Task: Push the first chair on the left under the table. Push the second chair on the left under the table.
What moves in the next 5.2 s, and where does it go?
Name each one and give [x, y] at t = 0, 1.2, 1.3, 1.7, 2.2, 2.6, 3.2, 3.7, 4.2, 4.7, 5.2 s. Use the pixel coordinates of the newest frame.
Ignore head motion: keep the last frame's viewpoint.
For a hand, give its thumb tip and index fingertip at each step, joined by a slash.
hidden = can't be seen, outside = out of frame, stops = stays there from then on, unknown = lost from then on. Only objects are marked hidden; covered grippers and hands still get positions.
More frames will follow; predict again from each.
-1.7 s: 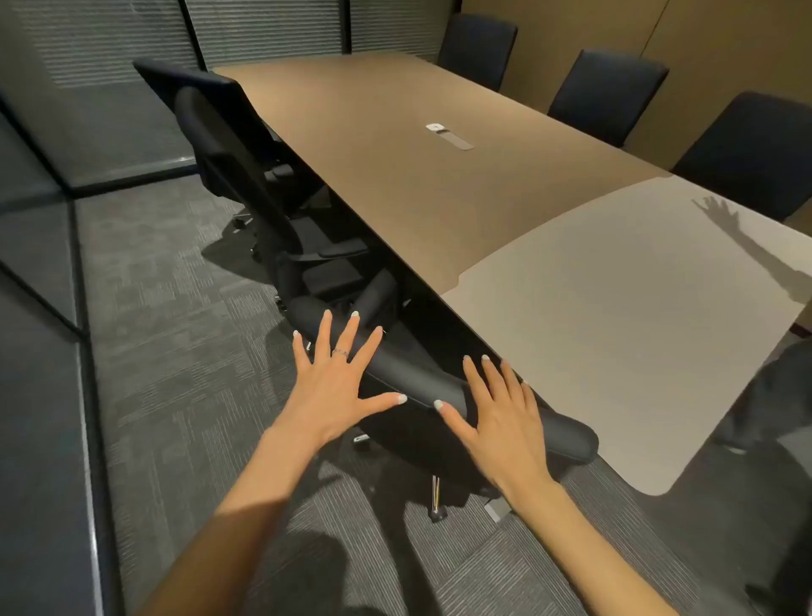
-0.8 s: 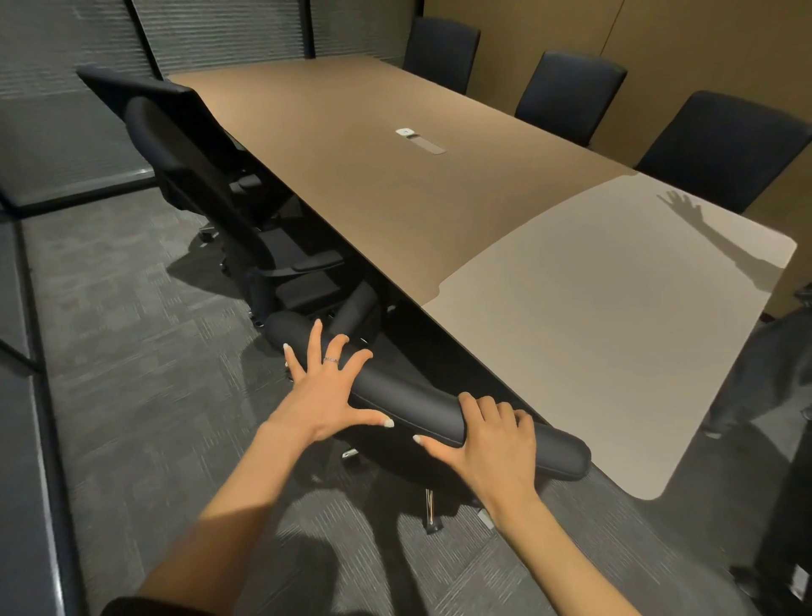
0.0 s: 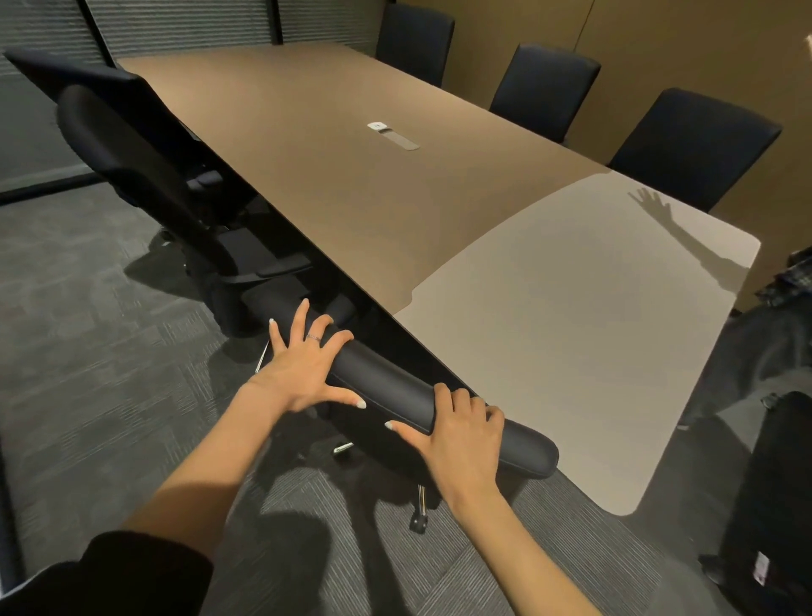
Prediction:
black office chair: [387, 404] [395, 371] [400, 368] [405, 373] [403, 380] [387, 366] [347, 322] stops
black office chair: [165, 197] [165, 197] [165, 197] [165, 197] [165, 197] [165, 197] [165, 197] [165, 197] [165, 197] [165, 197] [138, 188]
left hand: [363, 399]/[349, 331] [363, 335]/[364, 281] [363, 331]/[366, 278] [363, 329]/[369, 278] [365, 320]/[365, 289] [336, 270]/[346, 262] [160, 136]/[181, 136] [86, 100]/[107, 103] [70, 81]/[88, 87] [76, 81]/[96, 85] [85, 100]/[119, 110]
right hand: [396, 411]/[445, 403] [383, 358]/[433, 354] [383, 353]/[433, 350] [384, 354]/[431, 351] [394, 341]/[427, 348] [373, 303]/[373, 305] [231, 172]/[236, 172] [144, 118]/[159, 111] [131, 89]/[148, 83] [125, 85]/[146, 81] [125, 108]/[153, 110]

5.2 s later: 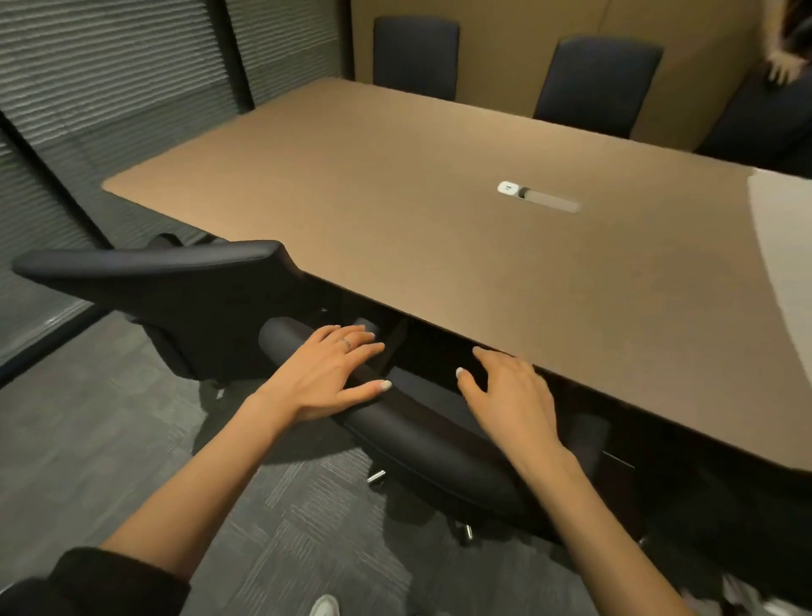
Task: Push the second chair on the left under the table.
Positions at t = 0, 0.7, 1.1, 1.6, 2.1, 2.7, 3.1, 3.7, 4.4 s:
black office chair: [412, 445] [421, 448] [428, 441] [464, 431] [508, 406] [514, 411] [516, 414] [493, 396] [493, 396]
left hand: [389, 378]/[380, 345] [363, 438]/[367, 385] [375, 441]/[365, 384] [423, 423]/[402, 370] [488, 377]/[457, 336] [505, 362]/[471, 325] [504, 363]/[470, 325] [449, 301]/[423, 301] [235, 231]/[227, 237]
right hand: [461, 365]/[476, 339] [458, 440]/[480, 453] [435, 462]/[495, 449] [481, 404]/[500, 409] [545, 355]/[554, 364] [562, 342]/[566, 350] [562, 344]/[567, 351] [510, 315]/[515, 344] [363, 214]/[376, 243]

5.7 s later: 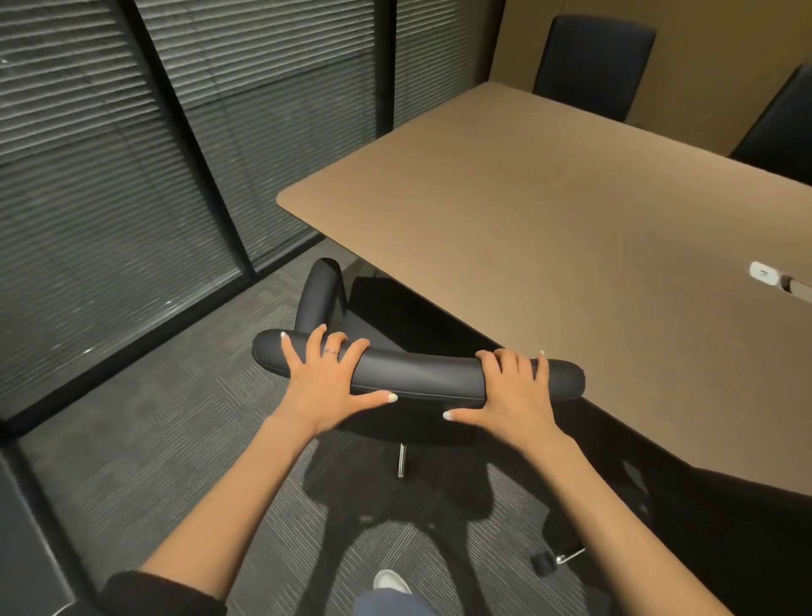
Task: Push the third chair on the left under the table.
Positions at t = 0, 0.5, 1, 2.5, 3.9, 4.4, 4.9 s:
black office chair: [416, 391] [422, 402] [421, 414] [372, 418] [428, 365] [445, 354] [444, 343]
left hand: [393, 394]/[364, 337] [391, 402]/[361, 354] [376, 406]/[350, 358] [277, 386]/[298, 332] [383, 329]/[388, 291] [410, 319]/[410, 283] [413, 316]/[411, 283]
right hand: [444, 410]/[477, 353] [444, 416]/[473, 367] [435, 426]/[467, 383] [324, 437]/[384, 407] [422, 331]/[466, 337] [451, 322]/[491, 323] [454, 321]/[494, 323]

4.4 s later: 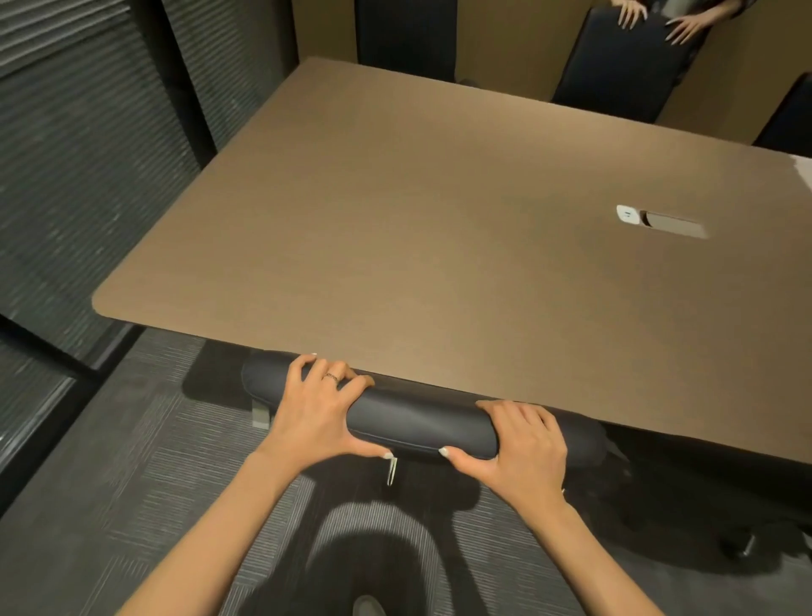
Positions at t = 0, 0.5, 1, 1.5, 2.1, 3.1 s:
black office chair: [419, 429] [420, 429] [421, 431] [421, 433] [412, 437] [380, 433]
left hand: [394, 455]/[362, 391] [397, 452]/[364, 391] [395, 452]/[365, 386] [394, 454]/[362, 389] [387, 457]/[356, 390] [346, 452]/[358, 390]
right hand: [445, 438]/[482, 409] [449, 435]/[485, 408] [450, 436]/[487, 408] [450, 440]/[486, 413] [464, 445]/[494, 413] [390, 451]/[441, 414]

